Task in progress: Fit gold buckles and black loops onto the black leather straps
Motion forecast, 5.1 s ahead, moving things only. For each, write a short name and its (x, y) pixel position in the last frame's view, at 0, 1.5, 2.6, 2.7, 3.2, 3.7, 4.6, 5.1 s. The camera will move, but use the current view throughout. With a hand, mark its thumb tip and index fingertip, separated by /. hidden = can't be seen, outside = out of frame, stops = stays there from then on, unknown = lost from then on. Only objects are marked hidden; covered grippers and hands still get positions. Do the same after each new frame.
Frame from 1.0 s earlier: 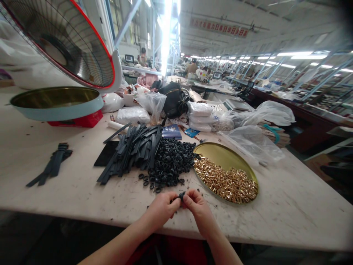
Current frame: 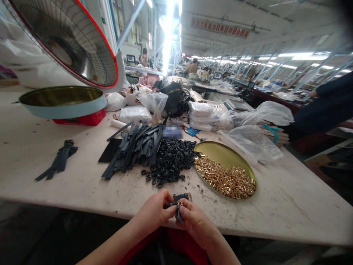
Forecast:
black leather strap with gold buckle: (171, 205) (177, 201) (172, 193) stops
black leather strap: hidden hidden (158, 135) (158, 138) (162, 182) (161, 205) (165, 211) (173, 202)
left hand: (176, 207)/(172, 205) (175, 199)/(176, 195) (157, 143)/(156, 137) (155, 142)/(155, 136) (166, 185)/(164, 185) (176, 194)/(178, 198) (174, 203)/(181, 200) (177, 199)/(180, 204)
right hand: (180, 208)/(177, 209) (187, 189)/(184, 191) (182, 193)/(181, 185) (181, 194)/(180, 184) (191, 188)/(186, 189) (188, 180)/(186, 177) (188, 185)/(185, 184) (191, 193)/(189, 188)

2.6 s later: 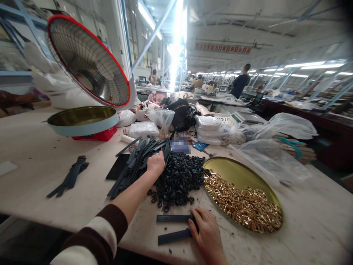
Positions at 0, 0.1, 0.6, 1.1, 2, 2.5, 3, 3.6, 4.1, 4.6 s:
black leather strap: (166, 151) (165, 155) (169, 208) (168, 238) (172, 246) (182, 235) (176, 235) (187, 231) (187, 212) (189, 214)
small black loop: hidden hidden hidden hidden (198, 218) (200, 224) (192, 226) hidden hidden hidden
left hand: (165, 160)/(163, 154) (163, 159)/(163, 153) (173, 213)/(171, 213) (185, 224)/(187, 229) (183, 238)/(191, 233) (186, 233)/(190, 238) (181, 243)/(184, 249) (190, 240)/(193, 226) (189, 212)/(188, 223) (196, 218)/(197, 212)
right hand: (192, 221)/(191, 209) (191, 221)/(190, 208) (202, 218)/(196, 217) (198, 205)/(196, 201) (199, 214)/(196, 211) (202, 224)/(200, 216) (196, 226)/(194, 222) (188, 237)/(192, 214) (218, 189)/(220, 192) (203, 201)/(205, 211)

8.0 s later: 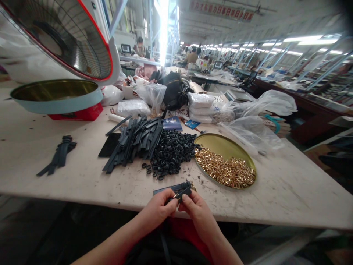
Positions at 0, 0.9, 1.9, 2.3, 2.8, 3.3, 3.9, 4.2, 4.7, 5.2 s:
black leather strap: (171, 199) (175, 191) (172, 180) (169, 191) (173, 185) (168, 186) (165, 202) (166, 208) (173, 197) (172, 195)
gold buckle: (176, 197) hidden hidden hidden hidden (169, 181) (176, 200) (180, 207) (188, 191) (185, 190)
small black loop: hidden hidden (185, 168) (178, 187) (177, 181) (175, 183) (180, 205) (181, 212) (179, 196) (176, 195)
left hand: (178, 200)/(176, 207) (180, 195)/(181, 192) (176, 178)/(174, 188) (174, 191)/(174, 199) (177, 183)/(178, 191) (173, 185)/(175, 176) (175, 205)/(172, 196) (177, 211)/(174, 206) (177, 204)/(177, 199) (176, 197)/(175, 196)
right hand: (182, 195)/(179, 197) (190, 182)/(183, 193) (185, 169)/(186, 168) (179, 185)/(181, 186) (179, 180)/(178, 181) (176, 182)/(176, 185) (179, 202)/(174, 199) (181, 210)/(177, 207) (181, 189)/(186, 191) (176, 188)/(181, 194)

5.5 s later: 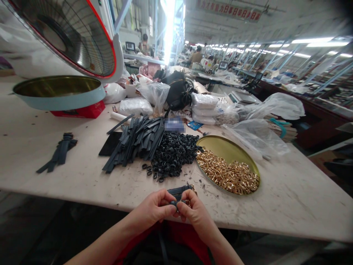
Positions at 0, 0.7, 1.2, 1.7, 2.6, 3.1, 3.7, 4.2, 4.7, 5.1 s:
black leather strap with gold buckle: (176, 189) (176, 189) (176, 189) (181, 189) (60, 154) hidden hidden hidden hidden hidden
black leather strap with gold buckle: (181, 198) (181, 198) (181, 198) (181, 195) (67, 155) hidden hidden hidden hidden hidden
black leather strap: (172, 204) (172, 217) (177, 211) (179, 192) (63, 156) (71, 156) stops
black leather strap: (120, 124) (120, 124) (120, 124) (120, 124) (120, 124) (122, 122) (172, 176) (175, 208) (168, 179) (160, 181)
gold buckle: (186, 202) hidden hidden hidden (74, 143) (81, 139) stops
small black loop: (176, 205) (174, 220) (180, 211) hidden hidden hidden hidden hidden hidden hidden
left hand: (178, 209)/(175, 206) (175, 224)/(180, 211) (177, 213)/(183, 197) (177, 196)/(181, 189) (72, 156)/(77, 152) (116, 128)/(113, 125) (157, 173)/(158, 179) (170, 215)/(173, 237) (158, 173)/(155, 174) (171, 168)/(174, 171)
right hand: (177, 202)/(183, 203) (177, 217)/(177, 218) (181, 206)/(176, 207) (191, 184)/(186, 180) unknown

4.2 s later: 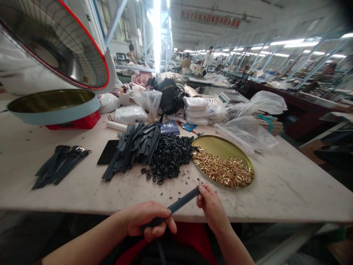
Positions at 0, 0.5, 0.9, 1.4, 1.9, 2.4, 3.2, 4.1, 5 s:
black leather strap: (175, 207) (167, 180) (159, 182) (159, 188) (172, 180) (174, 186) (173, 182) (170, 183) (173, 195)
small black loop: hidden hidden hidden (182, 161) (183, 170) (183, 180) hidden hidden hidden
gold buckle: hidden hidden hidden hidden hidden hidden hidden (182, 184) (174, 194)
left hand: (171, 212)/(175, 233) (156, 175)/(154, 176) (169, 169)/(172, 171) (169, 174)/(173, 179) (172, 180)/(175, 186) (174, 189)/(177, 196) (176, 182)/(176, 188) (179, 185)/(178, 189) (177, 195)/(174, 203)
right hand: (200, 185)/(198, 189) (189, 190)/(192, 197) (186, 163)/(185, 164) (183, 159)/(182, 160) (183, 171)/(182, 170) (186, 180)/(186, 181) (194, 171)/(193, 168) (179, 190)/(175, 181) (180, 191)/(177, 195)

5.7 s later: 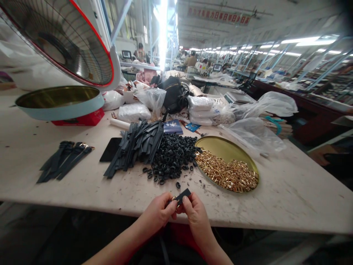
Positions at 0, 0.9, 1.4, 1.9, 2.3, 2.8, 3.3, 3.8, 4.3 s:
black leather strap: (174, 201) (163, 191) (168, 192) (170, 206) (165, 206) (170, 199) (168, 205) (170, 215) (172, 216)
gold buckle: (175, 199) hidden hidden hidden (167, 204) (171, 196) (174, 201) (185, 205) (185, 211)
small black loop: (178, 185) (177, 184) (179, 185) (174, 203) (172, 205) (176, 196) (173, 210) (175, 214) (176, 216)
left hand: (179, 200)/(176, 210) (170, 193)/(167, 201) (172, 191)/(171, 201) (176, 208)/(176, 217) (170, 207)/(167, 203) (175, 200)/(171, 205) (174, 204)/(172, 204) (174, 224)/(176, 220) (173, 220)/(176, 214)
right hand: (183, 195)/(181, 200) (181, 182)/(180, 185) (178, 187)/(181, 190) (175, 201)/(176, 201) (176, 201)/(178, 201) (179, 194)/(177, 198) (174, 208)/(175, 206) (179, 206)/(183, 206) (177, 210)/(177, 213)

